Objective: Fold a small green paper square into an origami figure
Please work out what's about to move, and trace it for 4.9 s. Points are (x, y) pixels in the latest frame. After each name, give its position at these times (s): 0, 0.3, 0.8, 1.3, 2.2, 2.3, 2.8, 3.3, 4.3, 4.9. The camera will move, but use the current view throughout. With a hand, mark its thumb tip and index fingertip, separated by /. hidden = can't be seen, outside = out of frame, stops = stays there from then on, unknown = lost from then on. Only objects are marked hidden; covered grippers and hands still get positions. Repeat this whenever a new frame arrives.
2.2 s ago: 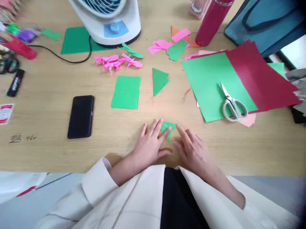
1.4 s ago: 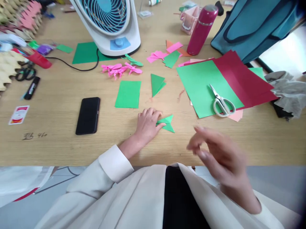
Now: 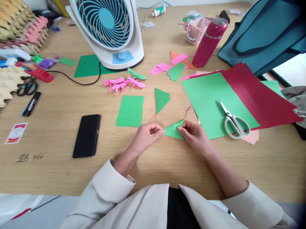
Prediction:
small green folded origami paper: (175, 130) (174, 130) (175, 130) (170, 137) (169, 142) (169, 142) (169, 145) (168, 130) (162, 139) (162, 140)
left hand: (166, 132)/(161, 136) (165, 131)/(163, 134) (165, 132)/(160, 136) (172, 138)/(168, 137) (169, 137)/(164, 140) (169, 138)/(164, 141) (168, 140)/(164, 143) (155, 121)/(155, 125) (159, 131)/(157, 134) (162, 134)/(156, 137)
right hand: (177, 127)/(183, 132) (177, 127)/(181, 132) (177, 129)/(183, 135) (168, 140)/(177, 143) (169, 140)/(176, 143) (169, 140)/(176, 143) (174, 132)/(176, 134) (179, 127)/(181, 128) (173, 142)/(167, 139) (168, 148)/(165, 137)

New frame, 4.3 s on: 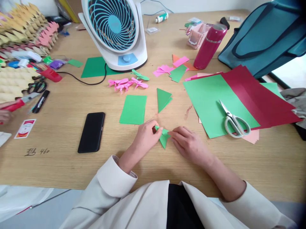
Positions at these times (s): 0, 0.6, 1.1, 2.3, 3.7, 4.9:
left hand: (161, 128)/(159, 132) (164, 132)/(158, 134) (166, 127)/(160, 135) (163, 143)/(169, 138) (177, 160)/(173, 136) (180, 158)/(174, 135)
right hand: (174, 139)/(168, 137) (169, 146)/(167, 135) (170, 145)/(169, 136) (172, 152)/(175, 156) (178, 144)/(175, 135) (180, 147)/(182, 133)

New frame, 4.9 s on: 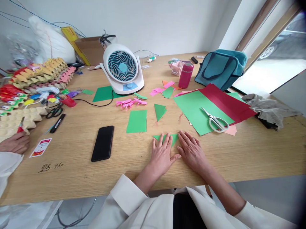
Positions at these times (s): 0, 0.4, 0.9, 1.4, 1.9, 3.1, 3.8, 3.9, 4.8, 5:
small green folded origami paper: (168, 139) (168, 140) (168, 141) (169, 140) (169, 140) (174, 146) stops
left hand: (180, 155)/(173, 137) (179, 154)/(171, 136) (173, 153)/(168, 137) (176, 159)/(170, 137) (177, 161)/(175, 141) (165, 148)/(169, 143) (166, 147)/(170, 144) (166, 146)/(170, 144) (167, 144)/(170, 142) (168, 144)/(170, 142)
right hand: (179, 146)/(178, 135) (178, 146)/(177, 136) (178, 146)/(176, 136) (175, 145)/(177, 134) (178, 137)/(179, 133) (176, 138)/(179, 135) (175, 142)/(177, 131) (175, 142)/(177, 131) (178, 148)/(172, 143) (179, 149)/(172, 144)

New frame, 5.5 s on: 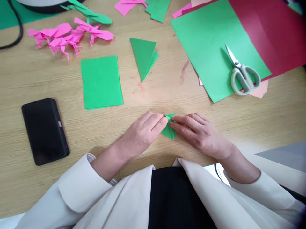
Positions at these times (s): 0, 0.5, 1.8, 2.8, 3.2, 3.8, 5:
left hand: (162, 126)/(167, 121) (162, 126)/(170, 119) (162, 129)/(170, 120) (160, 132)/(170, 123) (159, 134)/(171, 125) (161, 137)/(171, 125) (161, 136)/(170, 125)
right hand: (182, 132)/(170, 126) (186, 133)/(170, 126) (184, 134)/(168, 127) (186, 140)/(172, 135) (185, 142)/(171, 136) (184, 140)/(172, 134) (186, 126)/(168, 121)

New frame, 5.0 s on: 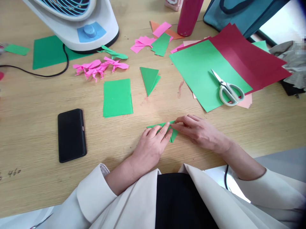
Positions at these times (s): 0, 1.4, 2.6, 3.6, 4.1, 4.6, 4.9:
small green folded origami paper: (170, 130) (169, 131) (168, 131) (166, 137) (165, 136) (166, 135) (164, 133)
left hand: (164, 141)/(171, 131) (163, 141)/(172, 136) (167, 133)/(162, 121) (164, 127)/(166, 126) (164, 125)/(162, 127) (164, 126)/(162, 125) (162, 124)/(160, 125)
right hand: (184, 131)/(169, 127) (189, 137)/(176, 130) (177, 142)/(169, 134) (178, 139)/(169, 139) (178, 140)/(167, 135) (177, 138)/(167, 132) (175, 136)/(165, 131)

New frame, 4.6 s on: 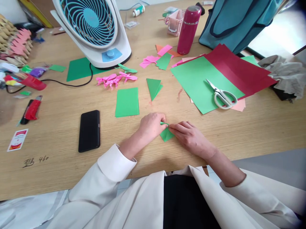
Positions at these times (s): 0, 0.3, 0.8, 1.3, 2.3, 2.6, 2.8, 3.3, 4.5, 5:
left hand: (165, 125)/(164, 125) (163, 124)/(162, 125) (160, 126)/(161, 119) (163, 124)/(164, 124) (162, 125)/(163, 125) (161, 124)/(161, 126) (160, 123)/(158, 127) (155, 120)/(152, 127) (164, 127)/(164, 126) (163, 128)/(165, 126)

